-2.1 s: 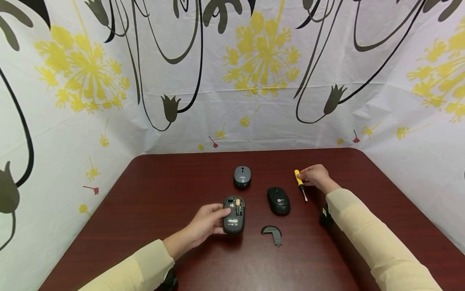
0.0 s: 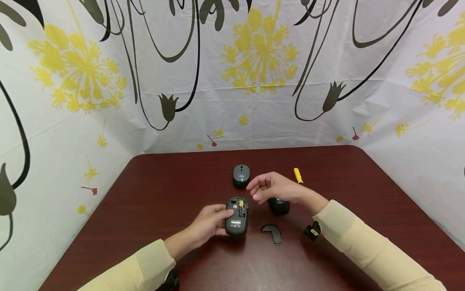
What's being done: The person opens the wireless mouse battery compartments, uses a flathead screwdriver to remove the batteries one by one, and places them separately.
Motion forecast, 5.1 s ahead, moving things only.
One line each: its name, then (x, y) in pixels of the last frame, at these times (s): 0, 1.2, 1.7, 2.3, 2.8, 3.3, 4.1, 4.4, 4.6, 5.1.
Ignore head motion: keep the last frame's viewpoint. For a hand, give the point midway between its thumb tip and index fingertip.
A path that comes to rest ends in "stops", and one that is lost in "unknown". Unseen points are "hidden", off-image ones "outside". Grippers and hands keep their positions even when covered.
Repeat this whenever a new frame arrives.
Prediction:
dark gray wireless mouse: (237, 217) (239, 222) (239, 222) (238, 222) (237, 221) (232, 218) (216, 206) (203, 196) (194, 191) (173, 184)
black and gold battery: (242, 209) (245, 213) (245, 214) (245, 207) (248, 191) (264, 192) (288, 216) (291, 223) (291, 227) (291, 231)
left hand: (238, 211) (241, 216) (241, 216) (241, 216) (240, 215) (234, 213) (218, 202) (205, 192) (195, 187) (173, 180)
right hand: (255, 194) (248, 211) (248, 211) (247, 202) (249, 185) (264, 186) (287, 211) (291, 218) (291, 223) (291, 230)

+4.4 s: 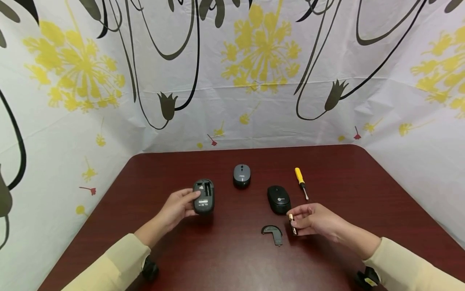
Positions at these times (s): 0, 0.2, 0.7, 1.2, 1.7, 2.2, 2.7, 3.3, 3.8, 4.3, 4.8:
dark gray wireless mouse: (203, 197) (194, 192) (173, 185) (163, 187) (161, 188) stops
black and gold battery: (293, 225) (292, 228) (292, 233) stops
left hand: (205, 193) (194, 188) (173, 180) (164, 181) (160, 183) (158, 185) (157, 185) (156, 185) (156, 185) (152, 179) (176, 174)
right hand: (292, 219) (292, 224) (293, 231) (292, 234) (292, 234) (292, 234) (293, 233) (294, 233) (294, 233) (295, 229) (296, 216)

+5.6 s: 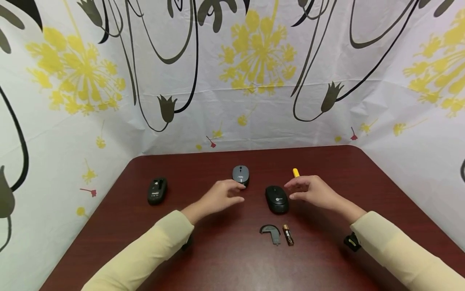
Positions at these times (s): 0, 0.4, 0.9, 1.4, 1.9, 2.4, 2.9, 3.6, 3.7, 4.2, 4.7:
black wireless mouse: (277, 200) (277, 200) (277, 200) (277, 200) (278, 200) (277, 200) (276, 199) (266, 193) (264, 193) (253, 194) (247, 198)
left hand: (248, 193) (265, 200) (273, 201) (275, 201) (276, 202) (277, 200) (275, 197) (264, 193) (261, 193) (250, 194) (244, 192)
right hand: (292, 193) (294, 197) (291, 201) (289, 202) (289, 202) (288, 202) (287, 200) (277, 193) (275, 193) (264, 193) (258, 190)

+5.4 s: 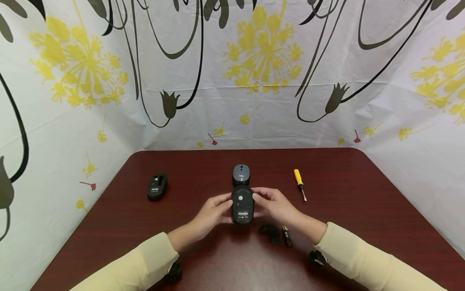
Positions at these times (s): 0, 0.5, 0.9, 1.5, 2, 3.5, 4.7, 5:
black wireless mouse: (243, 205) (242, 209) (240, 210) (239, 212) (239, 213) (238, 215) (234, 216) (234, 216)
black plastic battery cover: (246, 193) (245, 197) (243, 198) (242, 199) (243, 200) (242, 190) (247, 199) (247, 205)
left hand: (239, 197) (241, 202) (241, 204) (241, 206) (241, 207) (241, 209) (237, 210) (236, 211)
right hand: (255, 193) (253, 197) (252, 198) (243, 199) (242, 200) (247, 189) (255, 194) (252, 200)

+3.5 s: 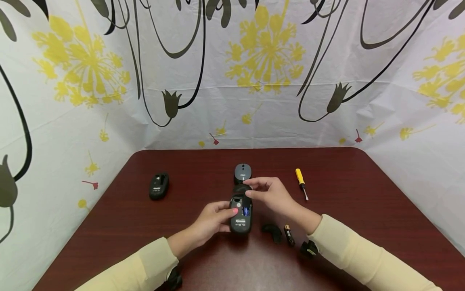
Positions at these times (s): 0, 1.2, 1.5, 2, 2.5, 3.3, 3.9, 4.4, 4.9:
black plastic battery cover: (244, 189) (249, 198) (249, 204) (250, 207) stops
right hand: (249, 188) (257, 194) (253, 199) (254, 203) (253, 202) (253, 202) (257, 195) (273, 178) (294, 165)

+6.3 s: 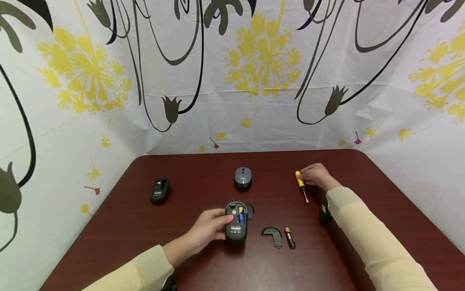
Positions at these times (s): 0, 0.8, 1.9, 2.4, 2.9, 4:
yellow-handled screwdriver: (302, 185) (300, 185) (293, 177) (283, 172) (274, 172) (242, 187)
right hand: (303, 175) (301, 175) (296, 162) (287, 156) (275, 156) (249, 179)

